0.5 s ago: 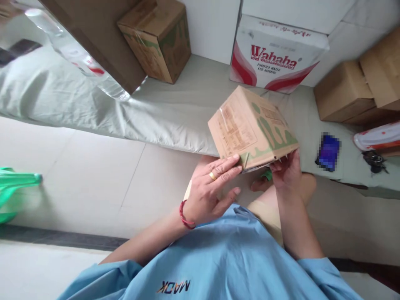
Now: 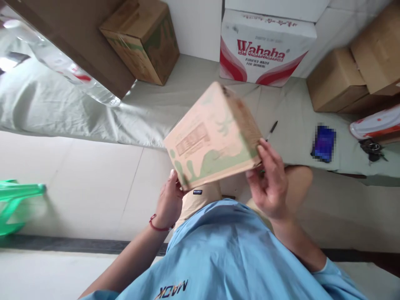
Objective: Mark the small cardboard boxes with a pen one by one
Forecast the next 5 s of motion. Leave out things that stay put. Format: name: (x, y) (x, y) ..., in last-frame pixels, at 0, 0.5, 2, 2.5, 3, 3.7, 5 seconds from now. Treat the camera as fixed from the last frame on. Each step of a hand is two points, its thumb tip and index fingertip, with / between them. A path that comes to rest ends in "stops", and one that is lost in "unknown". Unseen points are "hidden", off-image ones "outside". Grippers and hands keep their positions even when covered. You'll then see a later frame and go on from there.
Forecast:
small coconut-print cardboard box: (214, 137) (218, 150) (233, 166) (205, 175) (227, 148) (221, 169) (221, 115)
left hand: (175, 168)/(188, 168) (188, 175)/(193, 170) (167, 172)/(191, 163) (142, 169)/(182, 158) (194, 186)/(184, 161) (183, 149)/(184, 159) (209, 195)/(218, 193)
right hand: (247, 173)/(256, 147) (270, 182)/(266, 162) (289, 187)/(285, 164) (252, 200)/(250, 177) (279, 180)/(280, 152) (265, 188)/(262, 165) (253, 131)/(239, 137)

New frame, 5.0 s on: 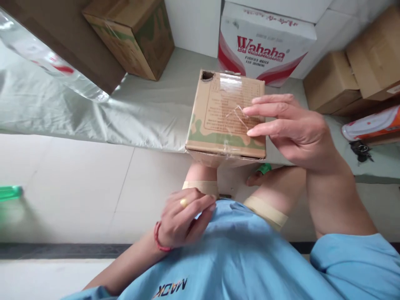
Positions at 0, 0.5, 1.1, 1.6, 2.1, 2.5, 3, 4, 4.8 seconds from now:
small coconut-print cardboard box: (226, 118) (232, 117) (233, 120) (235, 126) (235, 127) (234, 127) stops
black and clear pen: hidden (269, 134) outside outside outside outside outside hidden hidden
left hand: (210, 200)/(221, 198) (235, 167)/(246, 138) (249, 166)/(250, 140) (251, 164)/(247, 141) (252, 162)/(247, 140) (251, 164)/(246, 142) (251, 165)/(245, 141) (251, 164)/(246, 141) (251, 165)/(249, 140)
right hand: (260, 137)/(246, 143) (274, 129)/(268, 126) (312, 20)/(321, 25) (184, 44)/(191, 45) (192, 62)/(199, 79) (188, 62)/(202, 78) (200, 54)/(205, 71) (191, 55)/(195, 68) (199, 51)/(201, 65)

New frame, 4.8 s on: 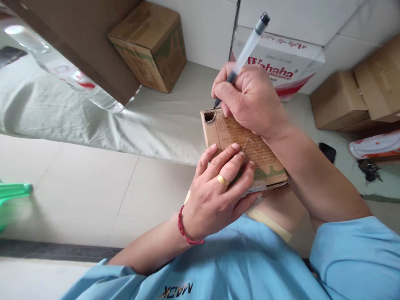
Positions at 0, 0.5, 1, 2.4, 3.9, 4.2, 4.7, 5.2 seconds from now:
small coconut-print cardboard box: (244, 150) (244, 151) (244, 148) (247, 149) (260, 148) (239, 150) (227, 147) (253, 151)
black and clear pen: (242, 59) (241, 61) (294, 120) (292, 144) stops
black smartphone: (327, 152) (327, 152) (327, 152) (338, 174) outside (341, 165) (349, 173) (349, 173)
left hand: (259, 191)/(259, 169) (261, 191)/(257, 168) (259, 190)/(258, 169) (231, 195)/(224, 176) (227, 196)/(214, 176) (234, 194)/(215, 171) (188, 169)/(198, 150) (221, 146)/(220, 153)
right hand: (216, 87)/(218, 100) (219, 91)/(219, 105) (285, 117)/(282, 115) (318, 168)/(327, 166) (306, 157)/(336, 140) (313, 166)/(334, 163) (289, 163)/(301, 155) (264, 183)/(275, 157)

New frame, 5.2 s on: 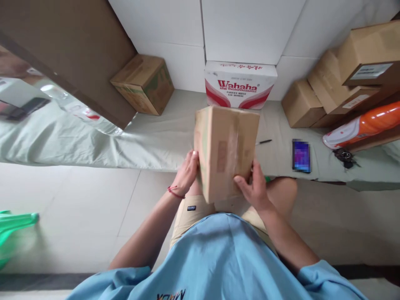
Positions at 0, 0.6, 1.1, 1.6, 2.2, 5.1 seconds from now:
small coconut-print cardboard box: (226, 152) (241, 147) (245, 145) (301, 113) (291, 92) (286, 104)
small coconut-print cardboard box: (144, 83) (144, 83) (144, 83) (144, 83) (144, 83) (174, 111)
left hand: (199, 150)/(202, 157) (233, 180)/(224, 165) (234, 184)/(233, 165) (228, 187)/(228, 181) (209, 196)/(209, 195) (153, 121)/(147, 117)
right hand: (235, 176)/(246, 154) (254, 176)/(275, 156) (266, 166)/(275, 155) (309, 135)/(344, 125) (297, 101)/(309, 95) (238, 154)/(238, 155)

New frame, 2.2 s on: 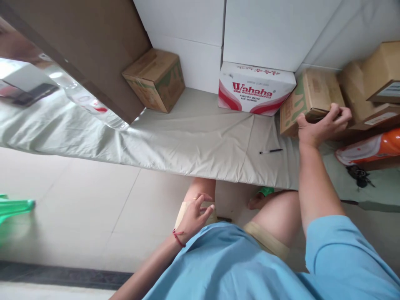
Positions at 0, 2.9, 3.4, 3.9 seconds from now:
small coconut-print cardboard box: (311, 102) (303, 113) stops
small coconut-print cardboard box: (155, 79) (185, 111) (244, 197) (249, 194)
left hand: (214, 204)/(213, 202) (163, 120)/(157, 114) (203, 174)/(211, 170) (204, 193)/(214, 180)
right hand: (314, 111)/(328, 107) (247, 160)/(246, 161) (297, 197)/(281, 187) (299, 197)/(282, 187)

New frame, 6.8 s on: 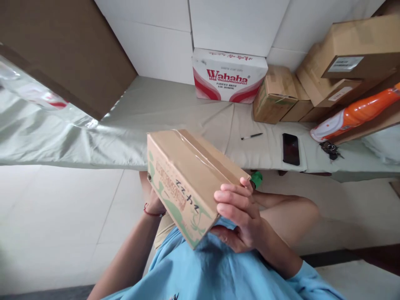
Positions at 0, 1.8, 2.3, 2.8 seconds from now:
small coconut-print cardboard box: (194, 183) (228, 156) stops
black and clear pen: (252, 136) hidden (216, 110) (211, 112)

